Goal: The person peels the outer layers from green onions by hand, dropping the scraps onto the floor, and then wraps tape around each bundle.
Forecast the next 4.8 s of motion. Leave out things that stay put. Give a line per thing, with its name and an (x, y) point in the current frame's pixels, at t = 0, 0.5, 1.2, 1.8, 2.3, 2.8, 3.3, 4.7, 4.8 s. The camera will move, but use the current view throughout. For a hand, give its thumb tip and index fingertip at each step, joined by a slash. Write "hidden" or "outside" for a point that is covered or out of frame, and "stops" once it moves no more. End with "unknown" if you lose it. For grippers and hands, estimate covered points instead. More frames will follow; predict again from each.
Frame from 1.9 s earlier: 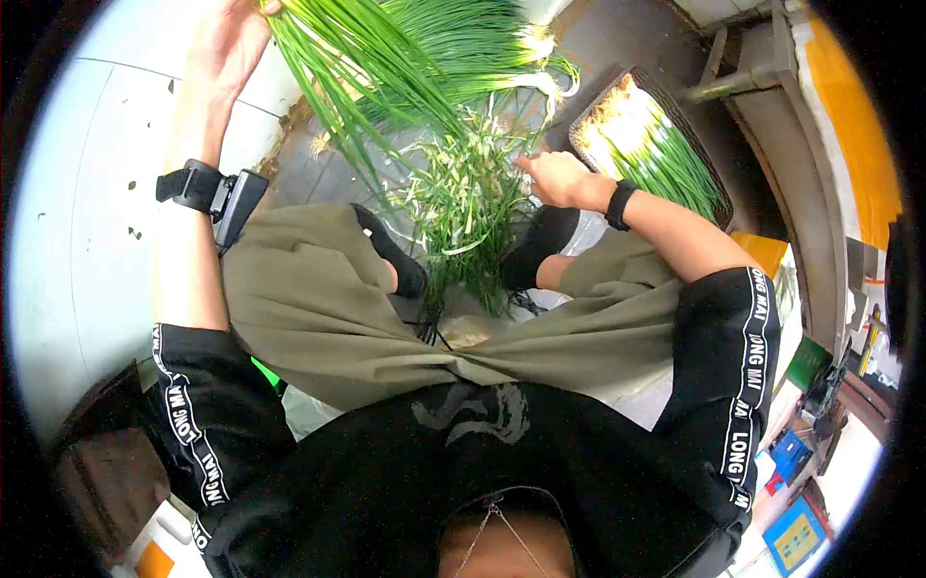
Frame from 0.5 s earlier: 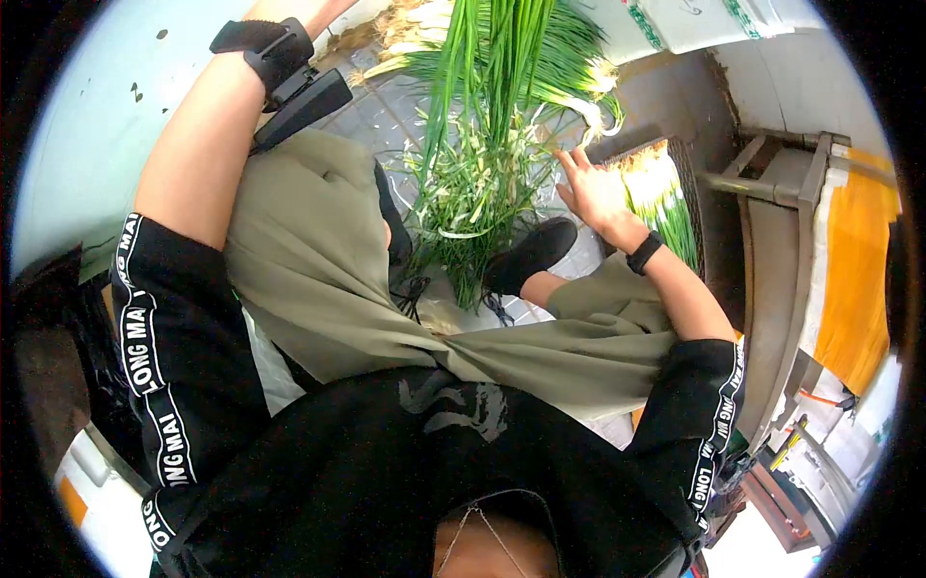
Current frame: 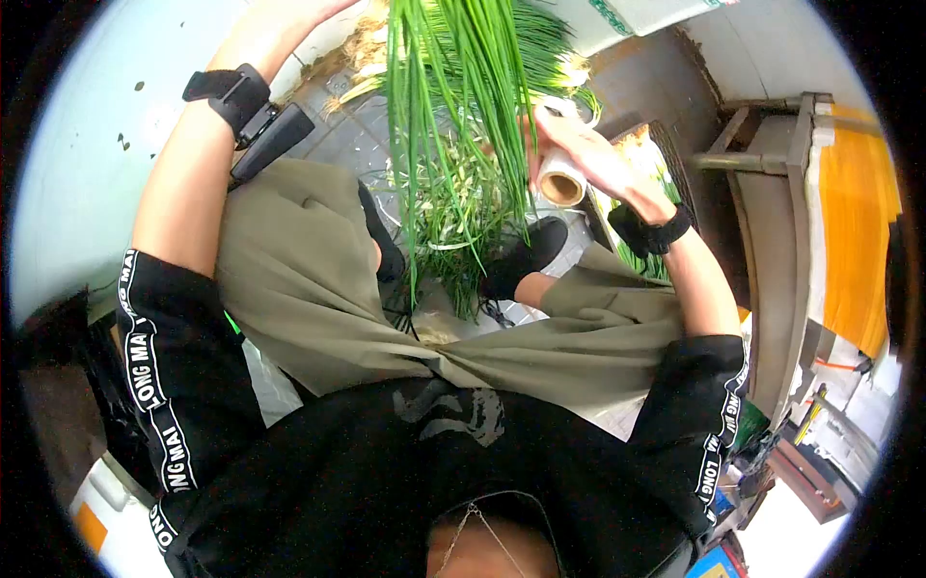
bunch of green onions: hidden (472, 87) (475, 95) (478, 94) (466, 32) (566, 51) (560, 53) (565, 62) (564, 61)
roll of clear tape: hidden (600, 209) (592, 209) (600, 201) (600, 198) (617, 139) (634, 64) (673, 62) (671, 63)

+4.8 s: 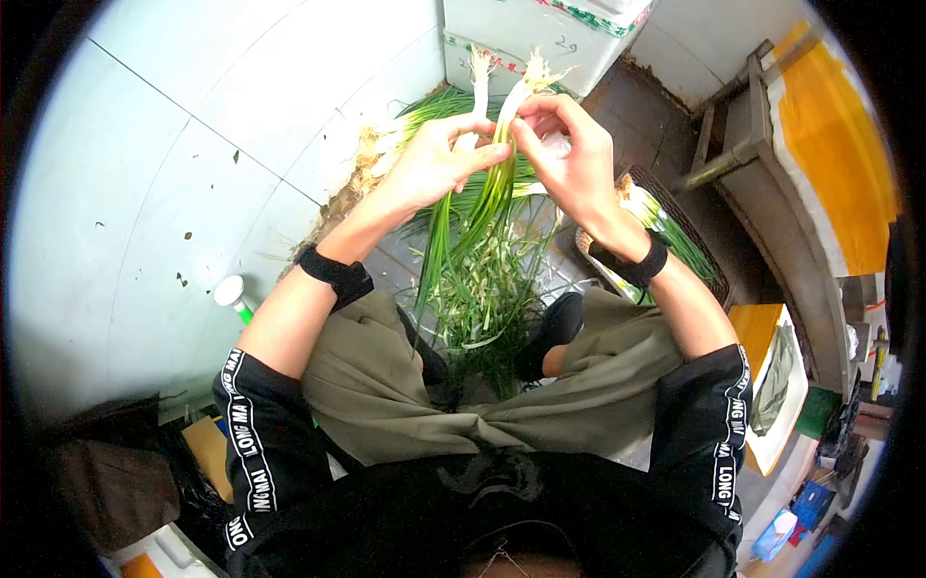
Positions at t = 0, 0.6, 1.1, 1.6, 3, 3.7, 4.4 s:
bunch of green onions: (480, 185) (470, 190) (467, 195) (462, 189) (483, 205) (473, 219) (430, 208)
roll of clear tape: (556, 146) (552, 146) (552, 145) (592, 126) (548, 137) (592, 120) hidden
left hand: (511, 147)/(502, 138) (506, 156)/(488, 142) (505, 156)/(487, 147) (501, 155)/(489, 155) (519, 165)/(511, 139) (505, 175)/(494, 182) (443, 152)/(442, 156)
right hand: (516, 124)/(527, 109) (514, 126)/(525, 119) (518, 128)/(521, 115) (558, 98)/(567, 95) (517, 121)/(528, 116) (556, 102)/(564, 91) (509, 231)/(512, 229)

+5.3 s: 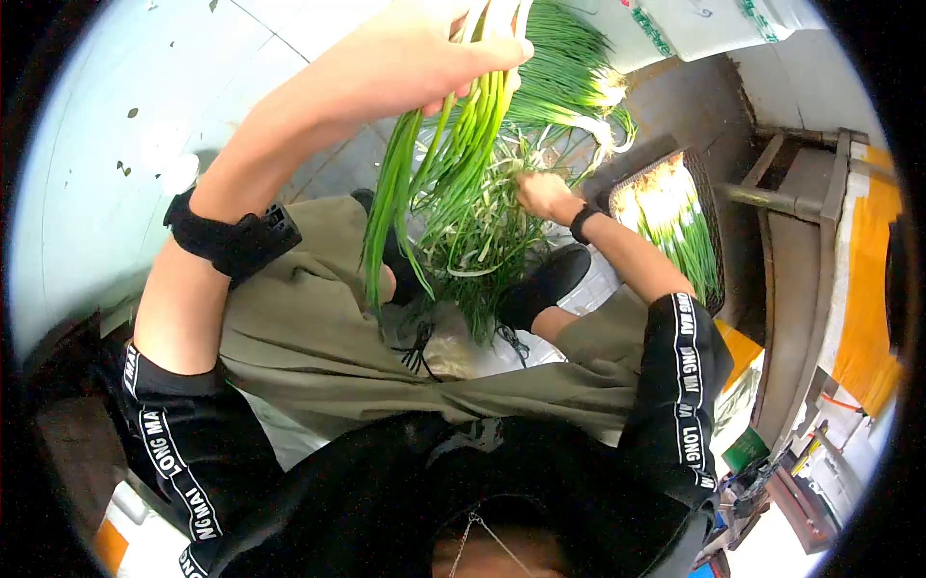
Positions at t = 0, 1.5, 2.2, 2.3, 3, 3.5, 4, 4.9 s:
bunch of green onions: (456, 123) (629, 191) (604, 117) (610, 105) (571, 90) (578, 71) (559, 63) (485, 37)
bunch of green onions: hidden hidden (670, 177) (677, 176) (666, 183) (665, 193) (669, 182) (715, 198)
roll of clear tape: hidden (733, 201) (731, 195) (732, 198) (710, 207) (714, 202) (711, 199) (749, 209)
left hand: (543, 47)/(513, 56) (674, 181)/(656, 149) (668, 139)/(656, 117) (658, 108)/(656, 98) (642, 39)/(638, 31) outside outside outside
right hand: (523, 188)/(520, 178) (764, 110)/(717, 86) (755, 118)/(727, 104) (757, 120)/(729, 107) (732, 125)/(701, 108) (716, 130)/(692, 130) (717, 129)/(699, 127) (764, 152)/(751, 154)

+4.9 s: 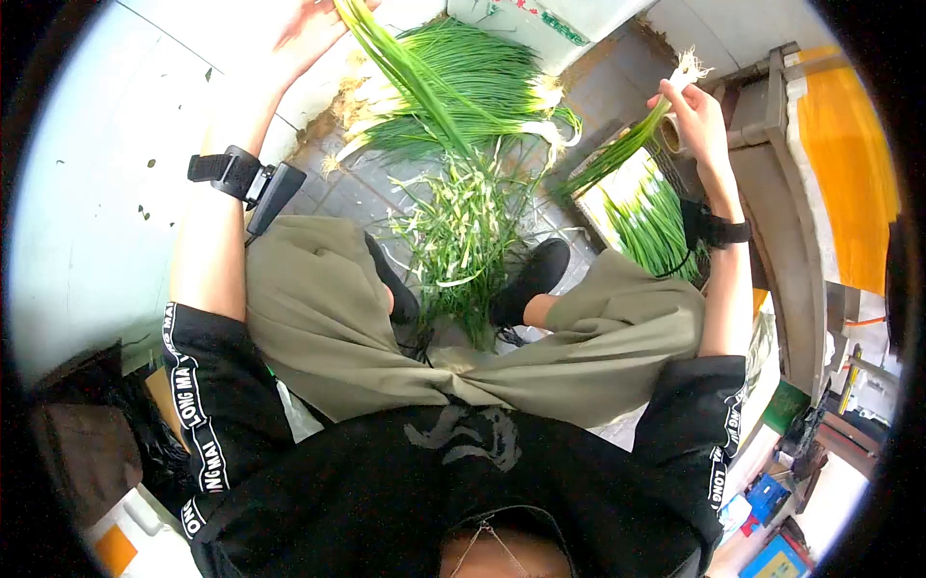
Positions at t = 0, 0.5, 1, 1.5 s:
bunch of green onions: (402, 65) (378, 64) (446, 45) (524, 108)
bunch of green onions: (637, 136) (623, 136) (604, 121) hidden
roll of clear tape: (671, 133) (666, 133) (644, 121) (579, 121)
left hand: outside outside outside (533, 69)/(536, 43)
right hand: (661, 77)/(655, 87) (657, 76)/(651, 86) (620, 66)/(615, 67) (549, 52)/(551, 55)

